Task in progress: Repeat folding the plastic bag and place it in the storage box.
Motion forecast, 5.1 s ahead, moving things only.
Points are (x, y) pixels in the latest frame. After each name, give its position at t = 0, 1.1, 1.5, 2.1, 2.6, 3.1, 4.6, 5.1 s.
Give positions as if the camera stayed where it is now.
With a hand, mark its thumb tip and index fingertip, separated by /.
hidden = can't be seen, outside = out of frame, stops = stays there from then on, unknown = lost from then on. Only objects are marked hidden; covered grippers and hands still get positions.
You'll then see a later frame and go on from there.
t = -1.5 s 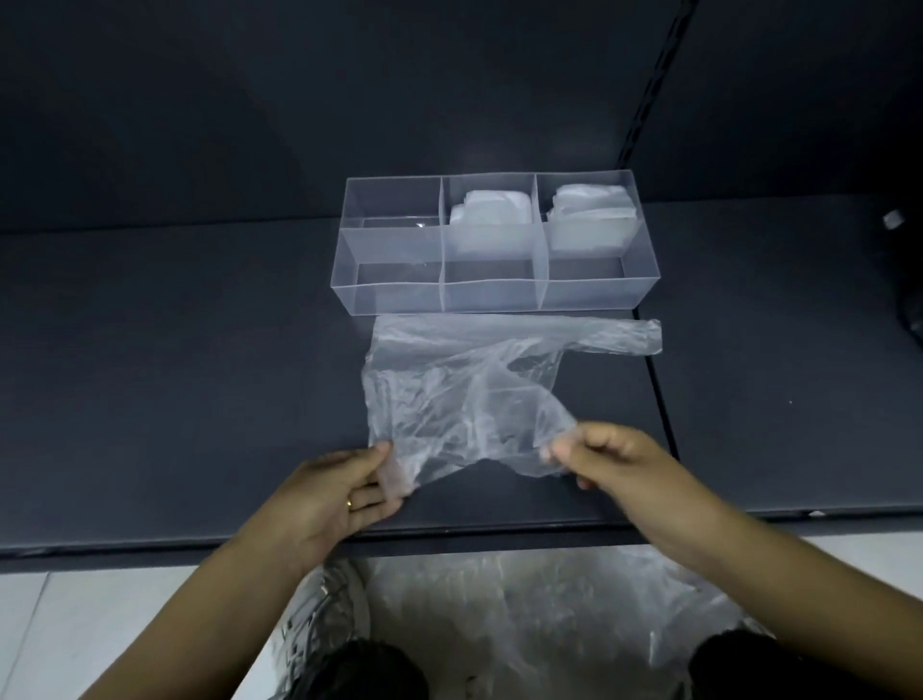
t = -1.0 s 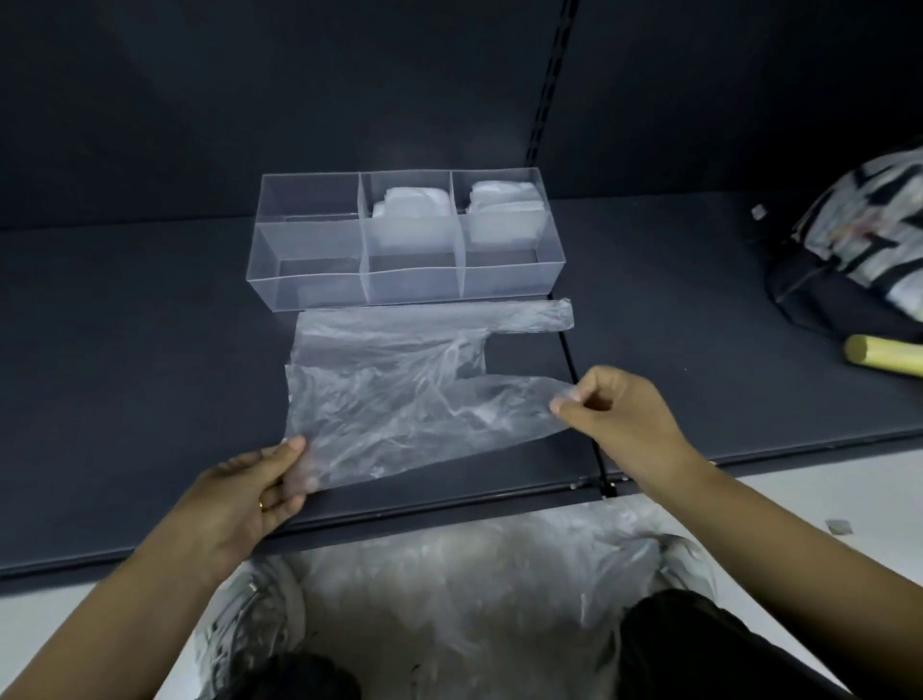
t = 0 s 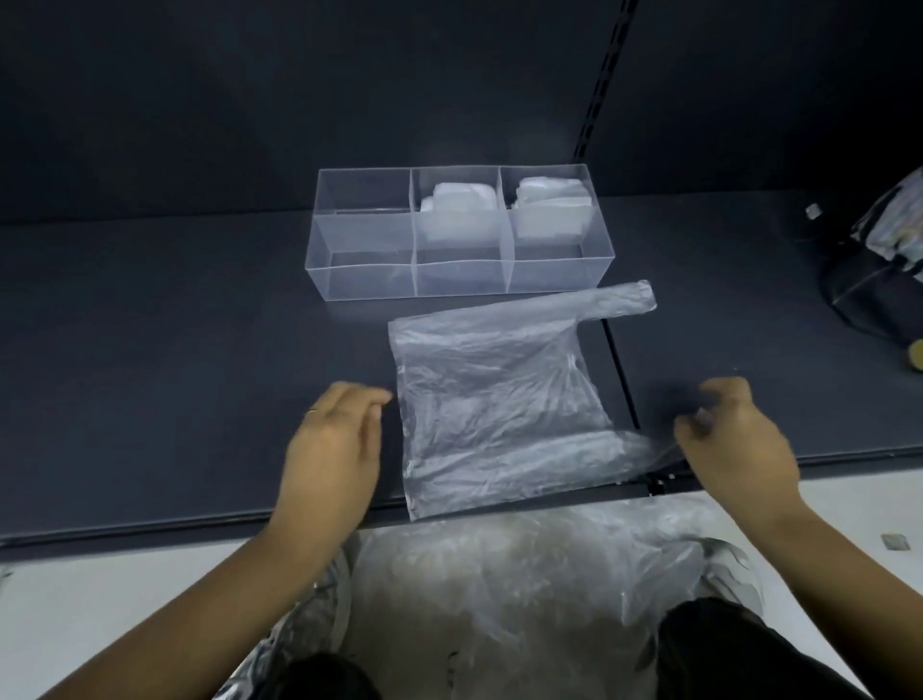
clear plastic bag: (498, 404) (487, 396) (448, 391) (439, 361) (439, 365) (459, 365) (454, 373) (465, 365)
left hand: (366, 416)/(381, 399) (441, 513)/(456, 486) (362, 446)/(380, 439) (335, 327)/(328, 328) (420, 403)/(393, 332) (420, 408)/(391, 330) (353, 366)/(359, 374) (442, 439)/(421, 365)
right hand: (690, 423)/(709, 393) (488, 526)/(481, 457) (618, 442)/(615, 451) (584, 304)/(595, 323) (478, 321)/(463, 296) (534, 358)/(546, 308) (525, 350)/(535, 372) (516, 329)/(526, 347)

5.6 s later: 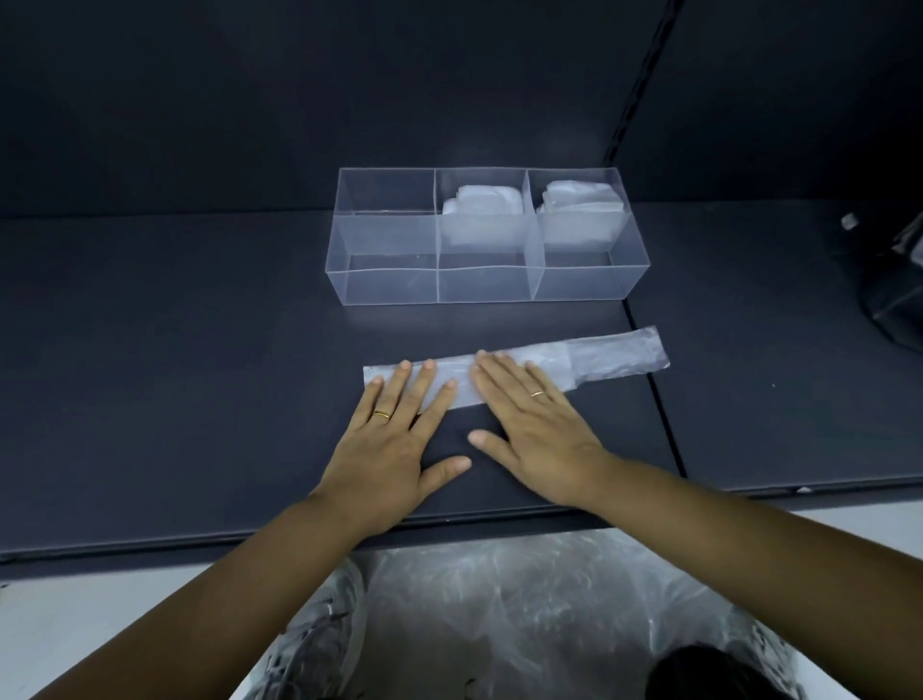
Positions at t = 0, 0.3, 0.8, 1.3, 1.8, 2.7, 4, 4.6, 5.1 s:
clear plastic bag: (512, 367) (508, 374) (514, 378) (532, 436) (506, 414) (517, 430) (510, 414) (487, 365) (488, 190)
left hand: (467, 454)/(449, 376) (466, 454)/(448, 376) (451, 448)/(450, 372) (614, 494)/(622, 419) (517, 405)/(537, 403) (535, 486)/(551, 454) (526, 444)/(482, 365) (487, 356)/(485, 340) (454, 305)/(426, 244)
right hand: (471, 429)/(477, 361) (603, 388)/(617, 334) (625, 366)/(637, 373) (636, 475)/(600, 486) (551, 460)/(551, 452) (569, 450)/(561, 425) (523, 432)/(545, 439) (505, 366)/(508, 348) (505, 181)/(517, 188)

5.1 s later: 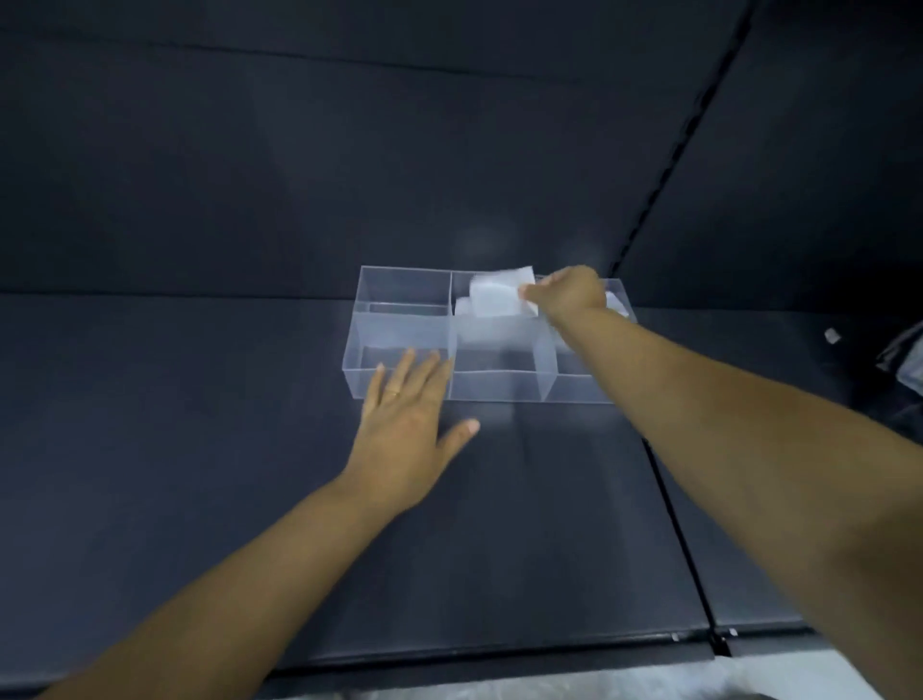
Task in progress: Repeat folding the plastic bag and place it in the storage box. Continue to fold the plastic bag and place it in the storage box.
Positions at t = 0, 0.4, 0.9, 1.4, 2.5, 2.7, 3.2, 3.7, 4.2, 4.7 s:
clear plastic bag: (502, 293) (494, 315) (507, 318) stops
clear plastic bag: hidden hidden outside outside (526, 566) (520, 567) (524, 557) (580, 588) (530, 618) (462, 572)
left hand: (471, 410)/(445, 347) (468, 459)/(445, 384) (504, 591)/(476, 509) (517, 576)/(497, 514) (505, 489)/(454, 437) (526, 504)/(440, 402) (458, 482)/(469, 482) (444, 455)/(407, 514) (523, 461)/(518, 491) (406, 445)/(416, 484)
right hand: (519, 287)/(529, 293) (532, 298)/(534, 295) outside outside (557, 519)/(587, 468) (546, 572)/(574, 495) (596, 517)/(597, 520) (693, 436)/(695, 462) (591, 456)/(600, 474) (618, 520)/(604, 437)

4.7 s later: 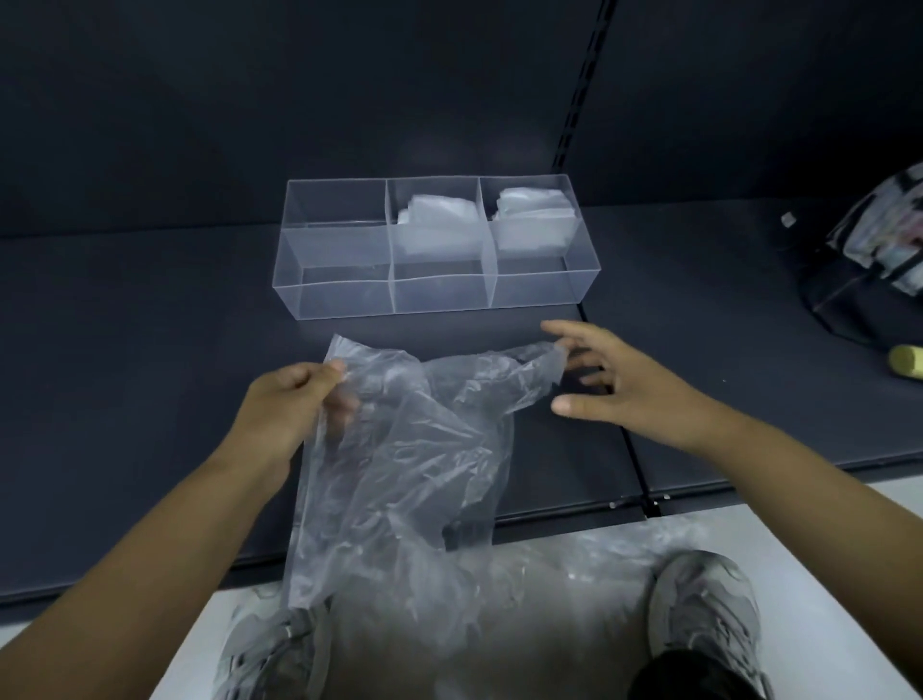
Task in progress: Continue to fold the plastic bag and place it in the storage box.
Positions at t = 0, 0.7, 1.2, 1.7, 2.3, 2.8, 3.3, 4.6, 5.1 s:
clear plastic bag: (411, 469) (407, 430) (390, 417) (397, 409) (401, 410) (412, 403) (420, 409) (421, 431) (428, 431)
left hand: (343, 356)/(356, 392) (295, 345)/(313, 368) (277, 443)/(310, 462) (310, 481)/(320, 494) (298, 472)/(304, 475) (312, 476)/(319, 475) (329, 478)/(325, 474) (377, 416)/(346, 355) (383, 580)/(395, 516)
right hand: (548, 404)/(537, 329) (602, 337)/(610, 329) (466, 528)/(456, 471) (609, 387)/(628, 399) (583, 442)/(566, 412) (608, 440)/(598, 407) (602, 418)/(598, 396) (436, 446)/(445, 379) (450, 537)/(452, 448)

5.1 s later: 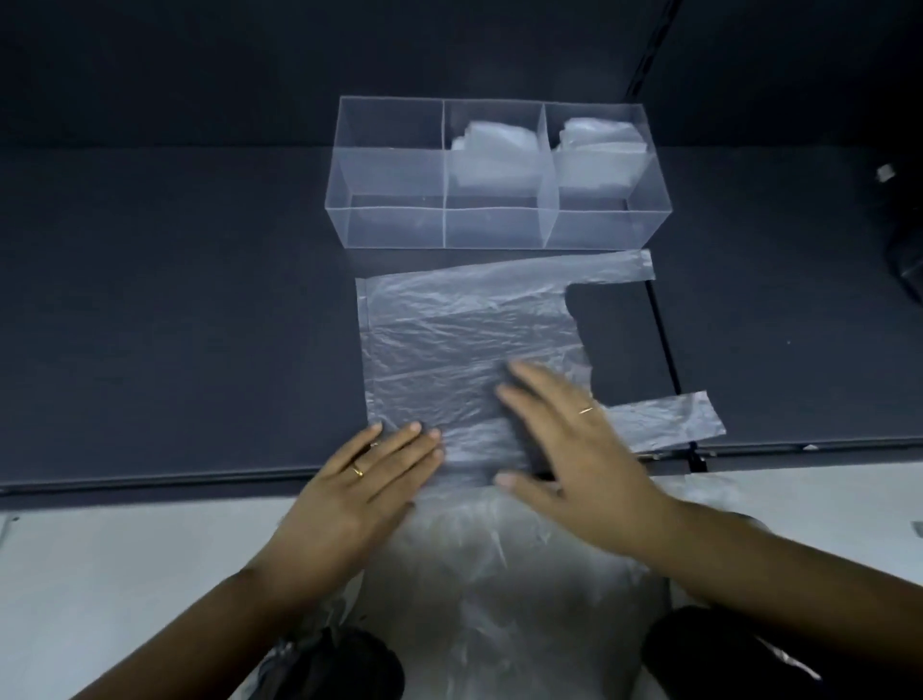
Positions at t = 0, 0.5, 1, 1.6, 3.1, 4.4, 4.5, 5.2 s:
clear plastic bag: (476, 368) (449, 365) (446, 334) (454, 333) (489, 341) (493, 341) (507, 334) (504, 341)
left hand: (424, 504)/(439, 446) (379, 446)/(396, 438) (350, 293)/(339, 320) (402, 356)/(372, 294) (460, 391)/(467, 372) (471, 416)/(441, 341) (472, 416)/(442, 344) (474, 413)/(439, 351)
right hand: (495, 469)/(499, 386) (630, 418)/(629, 421) (626, 281)/(627, 293) (629, 278)/(633, 264) (562, 382)/(571, 363) (514, 329)/(512, 281) (456, 386)/(447, 326) (630, 303)/(630, 305)

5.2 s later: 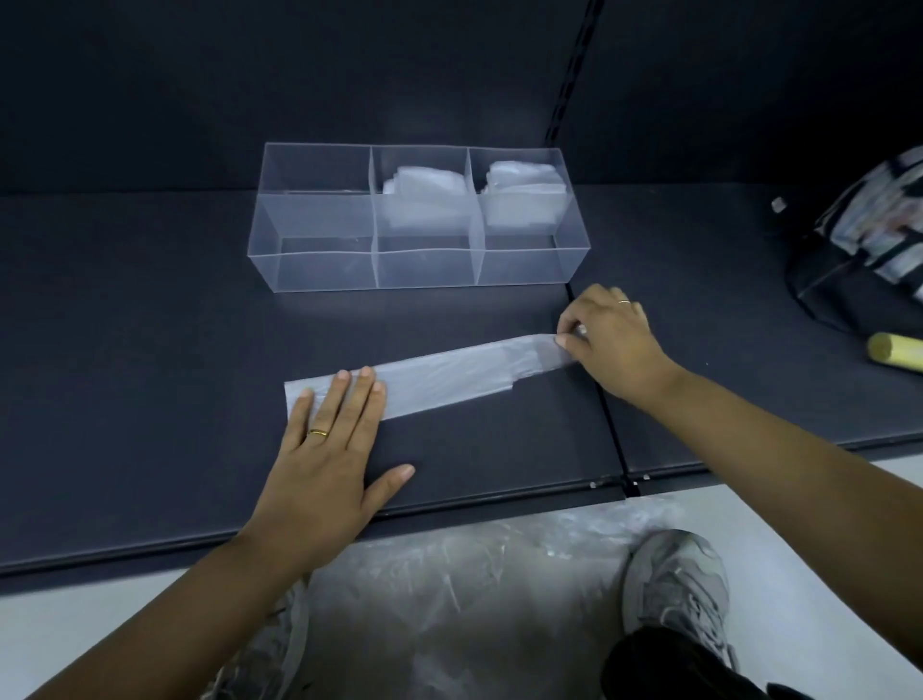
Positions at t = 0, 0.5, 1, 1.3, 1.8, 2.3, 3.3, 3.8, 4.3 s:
clear plastic bag: (440, 378) (469, 428) (432, 405) (406, 393) (412, 412) (413, 403) (406, 400) (398, 398) (385, 386)
left hand: (408, 456)/(374, 392) (412, 403)/(410, 387) (501, 365)/(523, 359) (382, 352)/(406, 343) (324, 356)/(328, 339) (444, 447)/(450, 420) (404, 407)/(389, 348) (414, 428)/(367, 345) (385, 382)/(337, 303)
right hand: (560, 334)/(561, 336) (600, 463)/(591, 444) (552, 323)/(510, 335) (450, 423)/(447, 409) (471, 422)/(473, 411) (455, 393)/(453, 400) (414, 381)/(412, 391) (441, 381)/(442, 379) (407, 379)/(404, 355)

